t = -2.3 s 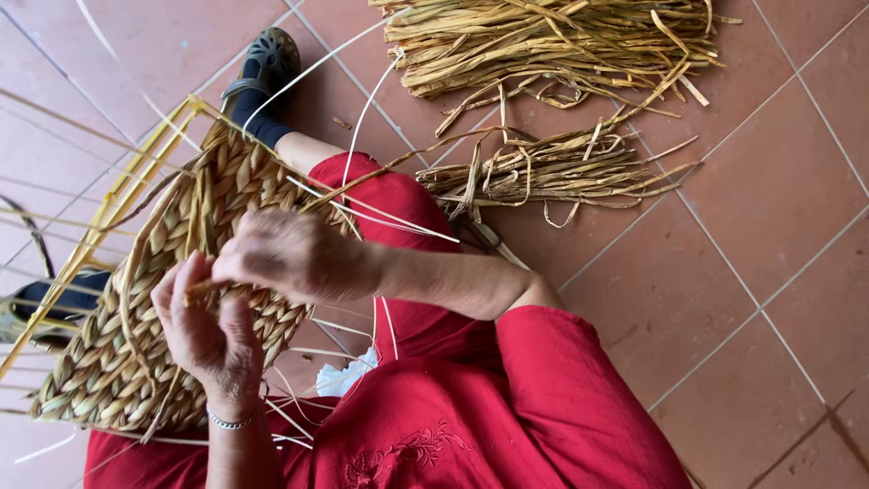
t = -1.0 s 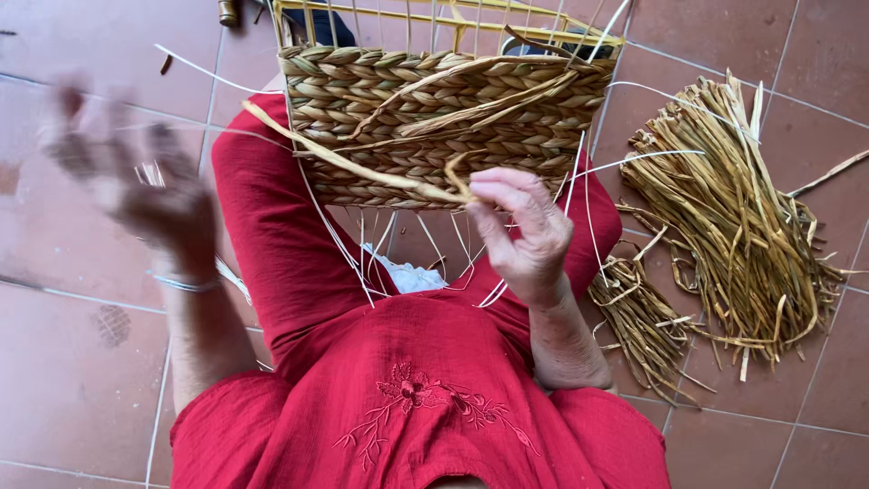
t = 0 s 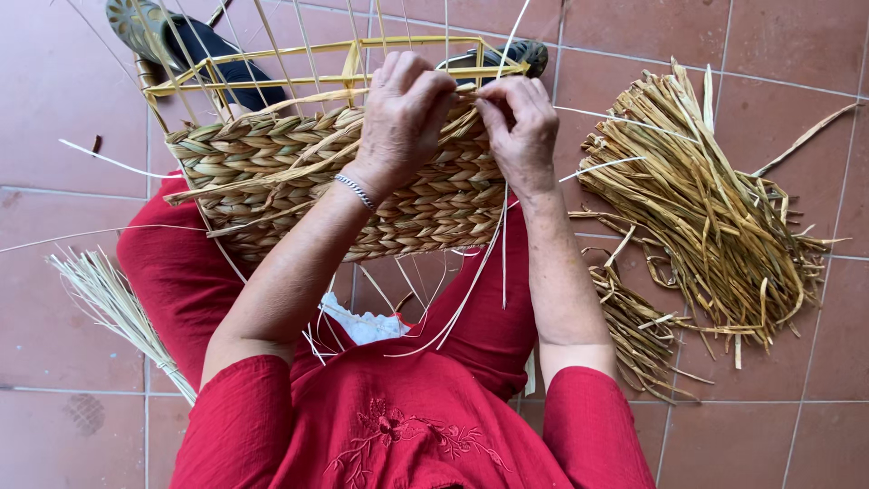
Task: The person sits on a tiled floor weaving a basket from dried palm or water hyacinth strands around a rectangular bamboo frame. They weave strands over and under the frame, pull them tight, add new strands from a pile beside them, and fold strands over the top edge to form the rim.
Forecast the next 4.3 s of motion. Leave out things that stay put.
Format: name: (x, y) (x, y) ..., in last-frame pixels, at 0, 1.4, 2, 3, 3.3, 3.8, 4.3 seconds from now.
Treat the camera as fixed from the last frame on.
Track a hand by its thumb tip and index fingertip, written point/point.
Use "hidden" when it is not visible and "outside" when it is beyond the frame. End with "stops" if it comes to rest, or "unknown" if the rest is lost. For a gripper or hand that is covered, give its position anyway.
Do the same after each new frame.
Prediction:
long dried water hyacinth strand: (360, 92) (422, 102) (400, 27) hidden hidden hidden hidden
left hand: (453, 95)/(448, 86) (407, 105)/(396, 89) (440, 94)/(435, 97) (388, 109)/(411, 63) (410, 118)/(407, 118) (325, 138)/(297, 121) (423, 167)/(413, 124)
right hand: (479, 98)/(487, 94) (459, 119)/(456, 100) (473, 91)/(471, 86) (451, 106)/(456, 106) (453, 95)/(466, 96) (448, 87)/(461, 81) (447, 88)/(438, 80)

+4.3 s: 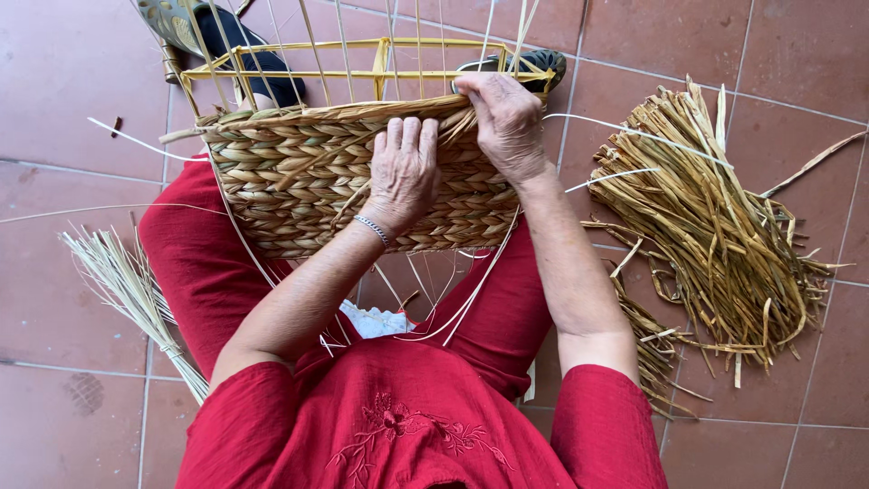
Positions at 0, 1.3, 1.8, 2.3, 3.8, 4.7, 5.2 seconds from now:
left hand: (436, 165)/(431, 122) (406, 68)/(420, 77) (410, 139)/(414, 81) (408, 116)/(416, 77) (377, 83)/(386, 72) (383, 111)/(413, 124) (370, 112)/(374, 80)
right hand: (469, 88)/(462, 79) (466, 93)/(466, 80) (458, 105)/(456, 100) (456, 97)/(463, 95) (437, 103)/(438, 90) (441, 87)/(445, 80) (437, 92)/(444, 90)

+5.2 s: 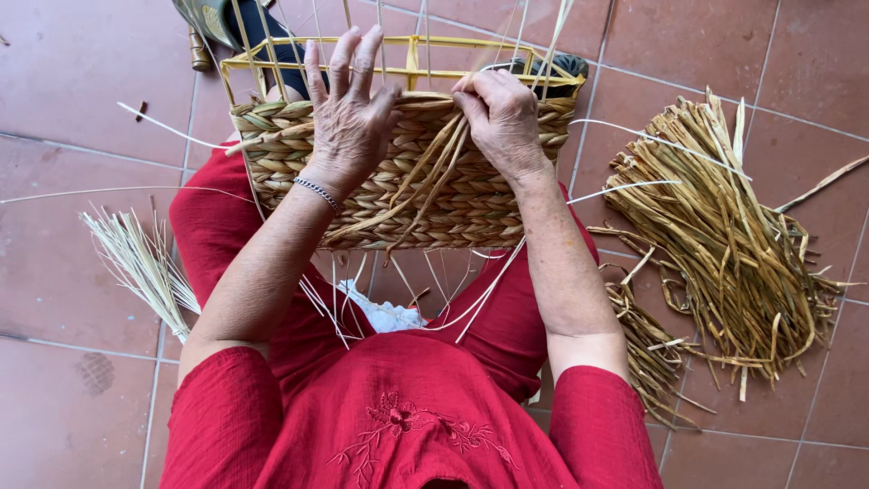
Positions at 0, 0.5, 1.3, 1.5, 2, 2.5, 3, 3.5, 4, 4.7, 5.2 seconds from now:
woven basket on yellow rectangular frame: (399, 149) (399, 156) (400, 153) (402, 153) (409, 152) (415, 149) stops
left hand: (388, 112)/(395, 81) (390, 118)/(371, 113) (386, 107)/(364, 109) (387, 113)/(371, 106) (417, 150)/(416, 135) (427, 118)/(434, 84) (442, 54)/(440, 36) (420, 129)/(426, 88) (400, 137)/(394, 126) (409, 140)/(409, 126) (403, 113)/(401, 106)
right hand: (456, 95)/(463, 94) (473, 85)/(486, 78) (457, 132)/(453, 121) (456, 99)/(448, 87) (462, 129)/(450, 97) (459, 87)/(458, 82) (460, 85)/(458, 79) (447, 97)/(445, 91) (454, 84)/(465, 94) (448, 96)/(433, 84) (439, 122)/(441, 110)

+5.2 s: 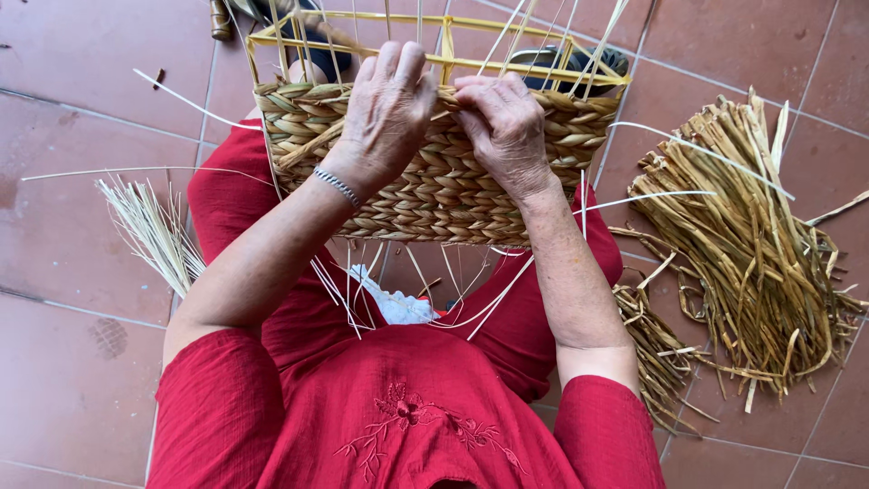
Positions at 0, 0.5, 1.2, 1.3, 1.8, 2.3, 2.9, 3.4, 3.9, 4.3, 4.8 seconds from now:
woven basket on yellow rectangular frame: (432, 140) (431, 136) (433, 130) stops
left hand: (419, 96)/(417, 88) (395, 127)/(397, 118) (448, 103)/(460, 84) (453, 101)/(460, 80) (447, 114)/(462, 81) (442, 38)/(458, 47) (431, 85)/(443, 96) (439, 97)/(447, 106) (439, 102)/(438, 112) (439, 102)/(431, 112) (419, 77)/(416, 78)
right hand: (457, 108)/(460, 95) (457, 124)/(449, 96) (457, 122)/(459, 105) (456, 119)/(460, 104) (453, 116)/(456, 101) (450, 115)/(455, 112) (458, 121)/(455, 99) (453, 125)/(460, 112) (455, 130)/(458, 112) (457, 110)/(473, 94) (520, 107)/(530, 103)

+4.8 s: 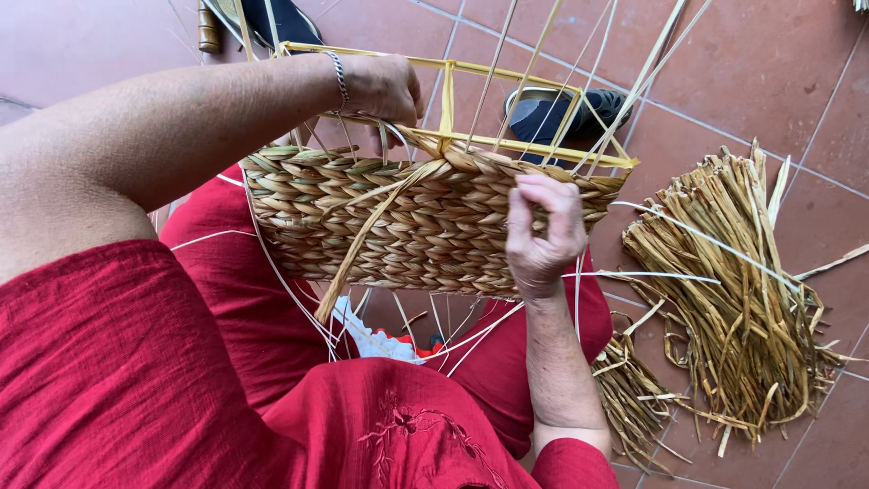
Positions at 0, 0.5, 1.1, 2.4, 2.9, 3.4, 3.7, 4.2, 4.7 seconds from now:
left hand: (416, 128)/(412, 125) (357, 104)/(357, 60) (413, 125)/(405, 121) (418, 126)/(400, 119) (424, 137)/(412, 121) (453, 138)/(472, 119) (465, 119)/(488, 96) (430, 200)/(422, 196) (388, 140)/(375, 141)
right hand: (517, 186)/(527, 188) (570, 229)/(581, 229) (471, 202)/(472, 184) (444, 226)/(437, 204) (469, 225)/(468, 213) (466, 223)/(469, 207) (468, 223)/(475, 201) (474, 190)/(465, 149) (470, 191)/(475, 166)

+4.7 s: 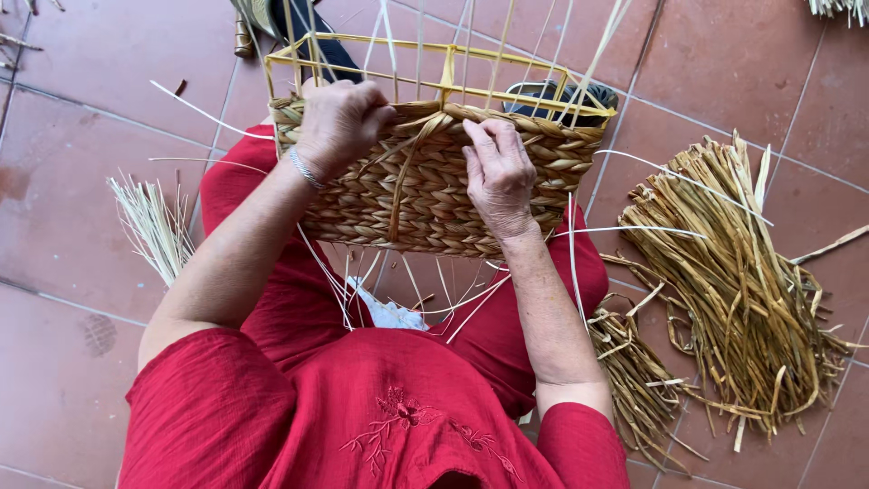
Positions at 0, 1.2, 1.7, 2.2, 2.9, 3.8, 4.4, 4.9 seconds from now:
left hand: (392, 110)/(381, 110) (371, 92)/(378, 68) (439, 70)/(431, 59) (413, 142)/(406, 107) (378, 105)/(359, 99) (396, 146)/(414, 121) (415, 80)/(394, 73) (387, 119)/(388, 120)
right hand: (465, 148)/(467, 119) (428, 100)/(427, 90) (439, 94)/(433, 83) (428, 104)/(426, 99) (428, 88)/(438, 76) (424, 96)/(425, 93) (425, 97)/(425, 88) (419, 101)/(414, 88)

